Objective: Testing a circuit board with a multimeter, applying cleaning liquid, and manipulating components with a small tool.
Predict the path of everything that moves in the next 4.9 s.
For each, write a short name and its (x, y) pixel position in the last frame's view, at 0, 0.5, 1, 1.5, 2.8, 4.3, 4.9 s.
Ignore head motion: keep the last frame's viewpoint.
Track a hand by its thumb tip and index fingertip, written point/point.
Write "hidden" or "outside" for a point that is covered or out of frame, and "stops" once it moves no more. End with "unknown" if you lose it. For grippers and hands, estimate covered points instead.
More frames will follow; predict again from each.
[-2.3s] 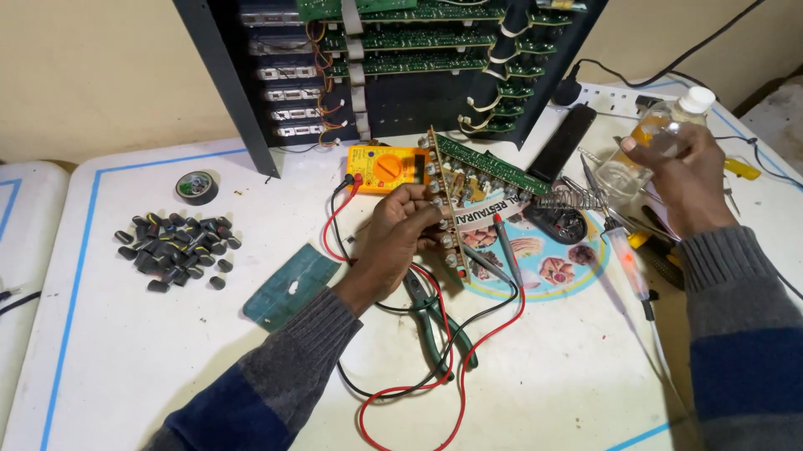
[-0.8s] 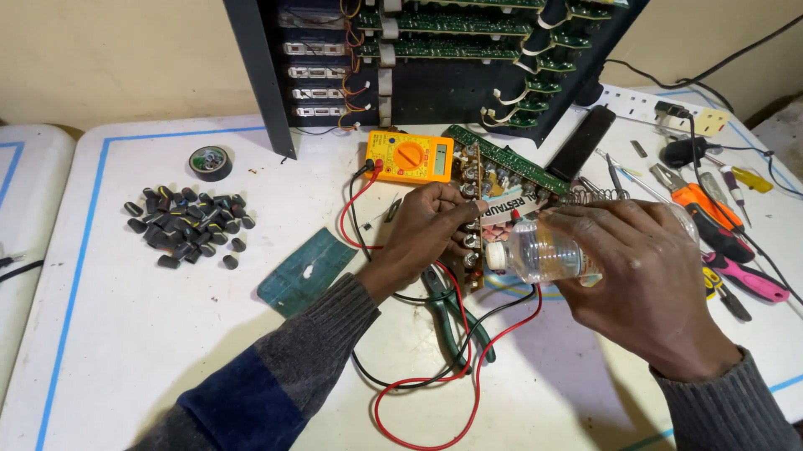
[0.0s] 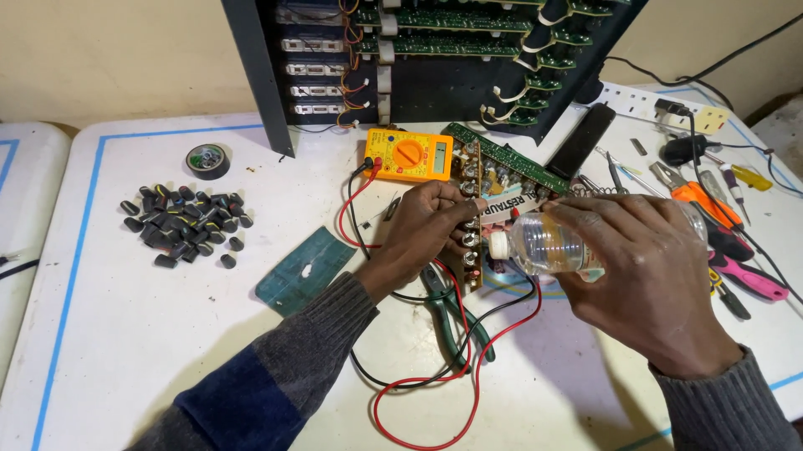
clear plastic bottle with white cap: (595, 236) (599, 231) (603, 229) (581, 225) (578, 215) (579, 186) (583, 171)
left hand: (483, 201)/(469, 204) (483, 202)/(470, 205) (467, 229)/(458, 197) (458, 232)/(456, 216) (462, 234)/(455, 202) (461, 236)/(461, 188) (459, 236)/(461, 190)
right hand: (562, 255)/(546, 211) (566, 246)/(547, 201) (561, 248)/(567, 197) (541, 244)/(538, 196) (542, 241)/(542, 184) (528, 200)/(553, 138) (555, 194)/(602, 137)

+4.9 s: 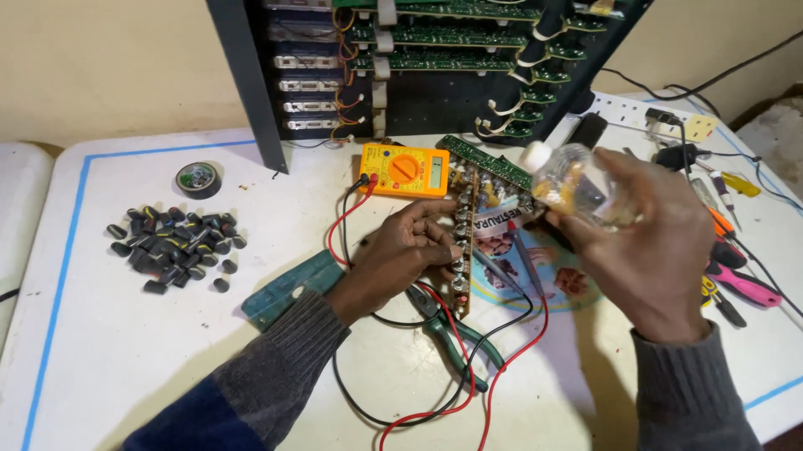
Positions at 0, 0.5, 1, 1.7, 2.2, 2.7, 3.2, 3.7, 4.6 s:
clear plastic bottle with white cap: (583, 188) (754, 189) (694, 171) stops
long circuit board with potentiometers: (464, 241) (463, 240) (464, 231) (458, 224) (455, 240) (455, 245) stops
left hand: (460, 255)/(460, 206) (486, 247)/(454, 211) (477, 249)/(462, 203) (455, 263)/(478, 212) (470, 283)/(495, 189) (464, 286)/(497, 188) (466, 287)/(509, 190) (462, 290)/(510, 198) (456, 286)/(499, 192)
right hand: (556, 211)/(601, 154) (732, 185)/(802, 176) (670, 180)/(734, 156) (505, 184)/(514, 173) (498, 195)/(494, 197) (507, 193)/(497, 212) (505, 219)/(495, 203) (500, 208)/(493, 218) (501, 200)/(486, 211)

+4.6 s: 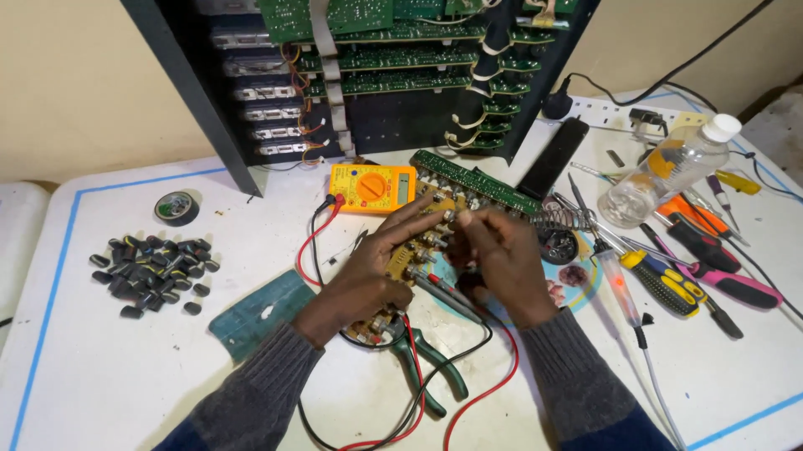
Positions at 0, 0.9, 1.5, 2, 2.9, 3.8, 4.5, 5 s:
left hand: (404, 305)/(446, 209) (434, 263)/(423, 200) (432, 260)/(427, 208) (437, 273)/(436, 211) (439, 276)/(436, 211) (437, 277)/(434, 211) (435, 274)/(430, 205) (437, 280)/(431, 203)
right hand: (457, 215)/(447, 226) (451, 195)/(443, 213) (445, 217)/(449, 211) (461, 212)/(460, 240) (451, 225)/(455, 219) (442, 222)/(451, 224) (449, 221)/(455, 225) (447, 217)/(450, 233)

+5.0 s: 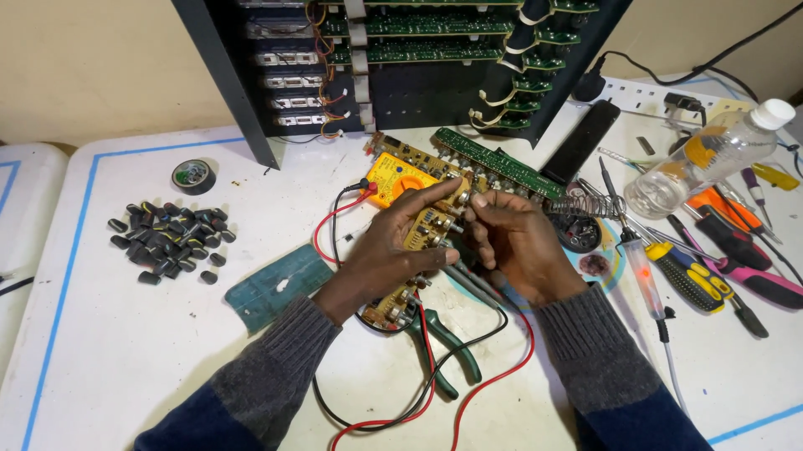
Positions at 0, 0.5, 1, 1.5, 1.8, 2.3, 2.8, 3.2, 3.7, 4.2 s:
long circuit board with potentiometers: (418, 249) (420, 248) (407, 251) (400, 231) (412, 221) (416, 215) (440, 231) (442, 241) (443, 233) (443, 233)
soldering iron with glowing clear handle: (636, 256) (636, 256) (636, 256) (636, 256) (636, 256) (636, 256) (661, 248) (643, 265) (646, 275) (688, 325)
left hand: (462, 259)/(458, 181) (470, 261)/(459, 180) (423, 179)/(427, 174) (390, 152)/(407, 156) (393, 155)/(404, 126) (399, 153)/(405, 123) (407, 181)/(412, 157) (402, 190)/(409, 148) (576, 243)/(567, 224) (561, 234)/(560, 219)
right hand: (471, 197)/(474, 213) (472, 196)/(478, 206) (475, 188)/(457, 211) (382, 264)/(419, 243) (385, 261)/(416, 236) (664, 292)/(714, 291) (669, 280)/(684, 248) (656, 268)/(637, 273) (655, 271)/(636, 286) (697, 328)/(663, 319)

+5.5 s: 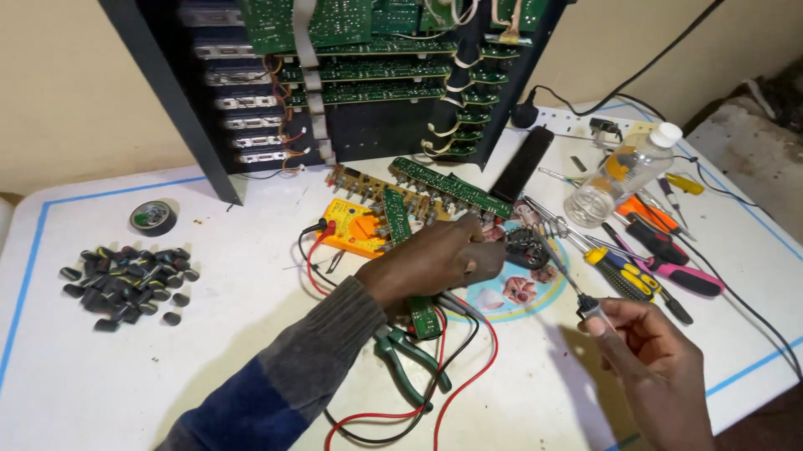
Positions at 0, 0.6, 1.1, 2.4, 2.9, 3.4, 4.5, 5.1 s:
soldering iron with glowing clear handle: (595, 316) (535, 294) (524, 289) (593, 346) (527, 263) (460, 222) (434, 234) (459, 254)
dark brown sandpaper piece: (487, 257) (462, 255) (462, 257) (465, 259) (464, 260) (431, 268) stops
left hand: (473, 268)/(477, 246) (418, 280)/(447, 290) (432, 292)/(450, 296) (437, 299)/(459, 288) (437, 296)/(457, 290) (355, 226)/(360, 202) (374, 218)/(380, 196) (370, 220)/(369, 207)
right hand: (592, 323)/(595, 309) (533, 310)/(530, 302) (523, 304)/(525, 297) (609, 348)/(579, 345) (526, 269)/(526, 260) (452, 228)/(458, 220) (430, 237)/(428, 232) (459, 260)/(455, 251)

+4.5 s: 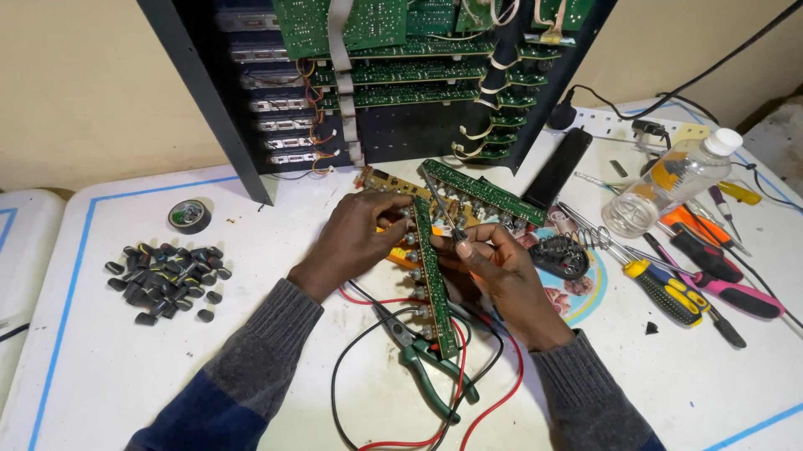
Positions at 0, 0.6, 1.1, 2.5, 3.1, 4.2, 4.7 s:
soldering iron with glowing clear handle: (468, 246) (493, 267) (482, 263) (481, 259) stops
left hand: (404, 224)/(411, 201) (399, 226)/(399, 212) stops
right hand: (462, 245)/(459, 240) (490, 269)/(486, 259) (472, 264)/(470, 255) (471, 261)/(476, 248) (476, 255)/(472, 247) (471, 255)/(478, 243) (472, 257)/(483, 245)

